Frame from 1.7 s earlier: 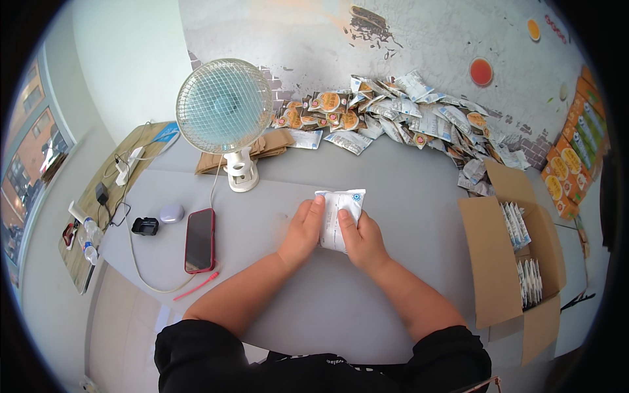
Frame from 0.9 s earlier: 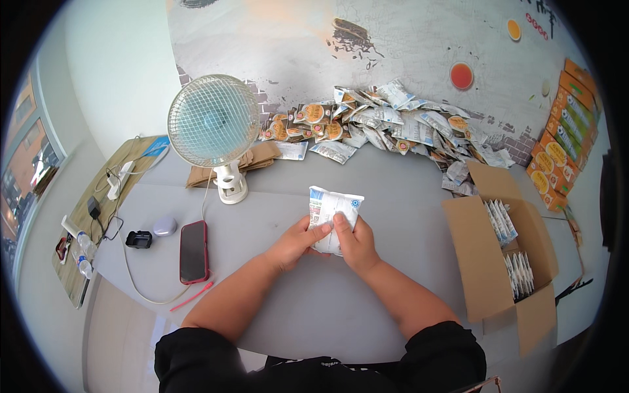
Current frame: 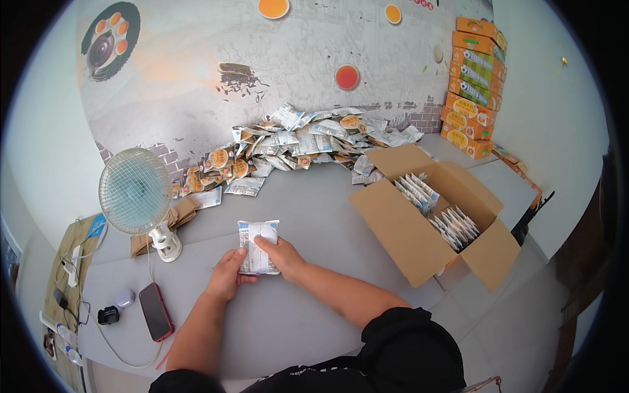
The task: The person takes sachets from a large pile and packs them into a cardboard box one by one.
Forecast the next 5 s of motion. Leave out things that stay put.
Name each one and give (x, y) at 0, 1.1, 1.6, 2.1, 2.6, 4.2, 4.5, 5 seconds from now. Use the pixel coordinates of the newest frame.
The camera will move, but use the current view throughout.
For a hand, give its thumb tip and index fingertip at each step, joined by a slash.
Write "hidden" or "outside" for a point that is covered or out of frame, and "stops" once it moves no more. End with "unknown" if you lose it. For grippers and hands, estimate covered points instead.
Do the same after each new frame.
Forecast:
white and brown sachet: (258, 246) (441, 178) (433, 189) hidden hidden hidden hidden hidden
left hand: (241, 248)/(251, 253) (254, 267)/(257, 270) (258, 268)/(261, 272) (259, 269)/(262, 274) (261, 269)/(263, 275) (264, 260)/(265, 263) (266, 263)/(266, 263) (272, 272)/(258, 269)
right hand: (257, 238)/(252, 241) (440, 175)/(446, 171) (423, 176)/(431, 186) (350, 172)/(358, 172) (366, 178)/(367, 175) (258, 245)/(263, 247) (261, 243)/(259, 247) (264, 238)/(260, 251)

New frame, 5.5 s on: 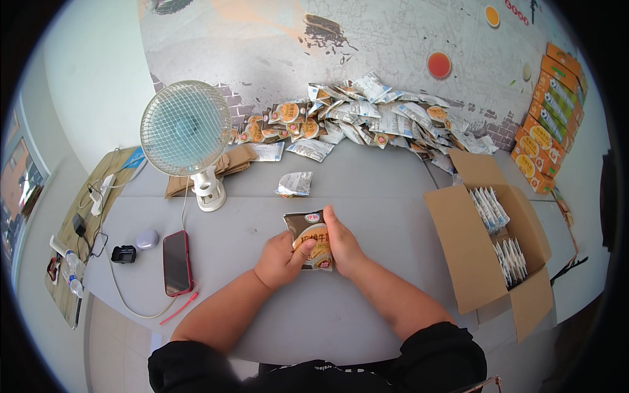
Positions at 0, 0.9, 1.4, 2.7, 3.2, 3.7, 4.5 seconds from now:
white and brown sachet: (311, 241) (297, 249) (297, 251) (312, 263) (327, 272) (316, 260) (309, 231)
left hand: (312, 243)/(302, 241) (276, 205)/(292, 220) (280, 206)/(289, 219) (316, 249)/(298, 258) (339, 284)/(317, 288) (311, 247)/(296, 255) (310, 233)/(291, 224)
right hand: (324, 209)/(307, 226) (293, 252)/(294, 247) (293, 252)/(292, 250) (322, 220)/(318, 241) (321, 214)/(329, 249) (336, 210)/(322, 235) (337, 207)/(326, 222)

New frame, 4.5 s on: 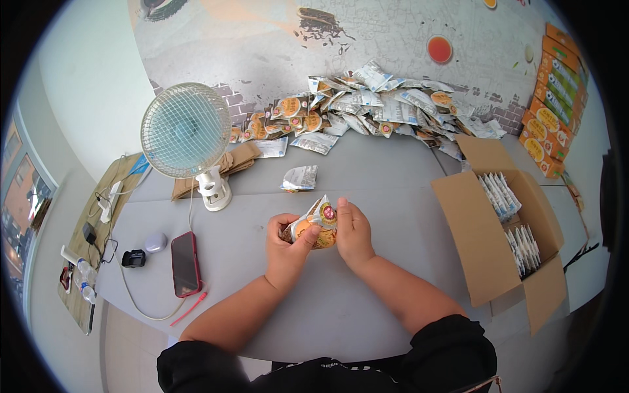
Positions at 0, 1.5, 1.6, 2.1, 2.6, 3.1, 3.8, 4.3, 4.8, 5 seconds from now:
white and brown sachet: (316, 226) (318, 221) (321, 222) (321, 240) (323, 246) (315, 234) (306, 242) (307, 243) (306, 249) (303, 254)
left hand: (316, 228)/(297, 220) (333, 262)/(332, 247) (336, 265)/(332, 247) (325, 234)/(323, 229) (335, 261)/(328, 247) (316, 234)/(315, 230) (288, 205)/(299, 218) (289, 205)/(302, 219) (319, 239)/(306, 229) (307, 219)/(289, 232)
right hand: (343, 200)/(333, 216) (343, 199)/(314, 209) (335, 203)/(317, 209) (326, 208)/(326, 216) (324, 208)/(326, 226) (331, 204)/(317, 221) (294, 256)/(298, 249) (296, 254)/(298, 248) (297, 261)/(310, 256) (305, 247)/(320, 245)

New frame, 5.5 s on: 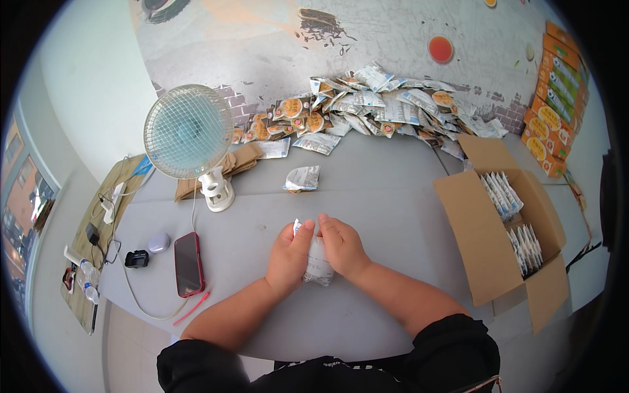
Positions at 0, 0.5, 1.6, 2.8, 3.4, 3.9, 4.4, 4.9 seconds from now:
white and brown sachet: (316, 256) (322, 256) (319, 246) (313, 221) (322, 224) (319, 231) (318, 225) (312, 221)
left hand: (307, 219)/(315, 231) (314, 224)/(316, 234) (302, 229)/(301, 236) (310, 219)/(309, 210) (308, 215)/(312, 213) (312, 220)/(312, 216) (313, 224)/(313, 216) (304, 216)/(304, 210)
right hand: (322, 218)/(322, 240) (327, 209)/(320, 240) (344, 210)/(327, 226) (320, 220)/(319, 211) (328, 219)/(325, 211) (324, 220)/(322, 214) (326, 222)/(323, 212) (328, 214)/(327, 204)

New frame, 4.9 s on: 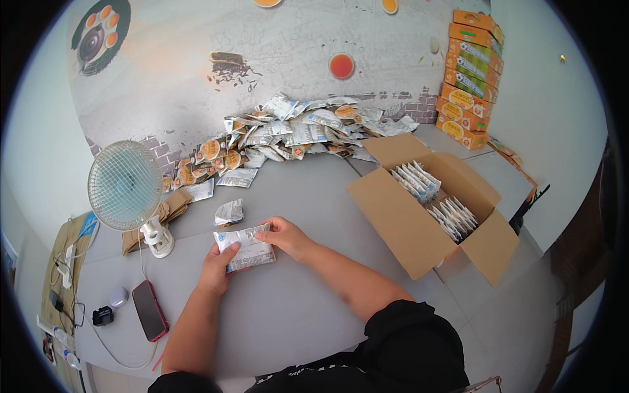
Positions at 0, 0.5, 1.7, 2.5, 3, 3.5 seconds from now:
white and brown sachet: (246, 248) (272, 258) hidden hidden hidden hidden
white and brown sachet: (229, 212) (229, 212) (229, 212) (228, 213) (242, 219) (266, 255)
left hand: (237, 245)/(237, 239) (223, 245)/(247, 245) (246, 254)/(253, 258) (262, 253)/(267, 255) (226, 236)/(210, 226) (268, 259)/(260, 255)
right hand: (257, 238)/(256, 230) (291, 262)/(294, 250) (441, 175)/(441, 185) (245, 221)/(243, 206) (249, 222)/(256, 220) (264, 254)/(259, 247)

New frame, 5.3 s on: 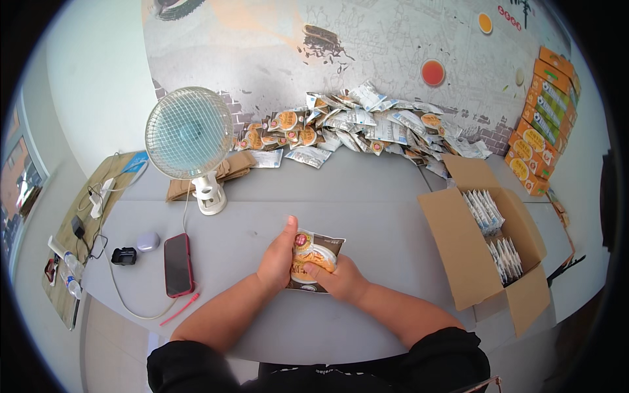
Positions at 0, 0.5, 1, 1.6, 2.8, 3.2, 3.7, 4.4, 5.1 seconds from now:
white and brown sachet: (313, 261) (314, 261) (315, 256) (313, 250) (322, 265) (322, 264) (310, 230) (322, 243) (327, 272)
left hand: (299, 221)/(310, 235) (296, 219)/(308, 235) (295, 217)/(311, 235) (307, 226)/(315, 233) (334, 255)/(329, 262) (327, 247)/(324, 254) (282, 218)/(299, 220) (310, 233)/(299, 233) (324, 260)/(312, 266)
right hand: (307, 268)/(303, 261) (306, 270)/(303, 260) (306, 267)/(306, 254) (318, 238)/(319, 240) (335, 224)/(334, 244) (341, 221)/(333, 243) (329, 239)/(328, 238) (331, 235)/(331, 239) (329, 232)/(330, 252)

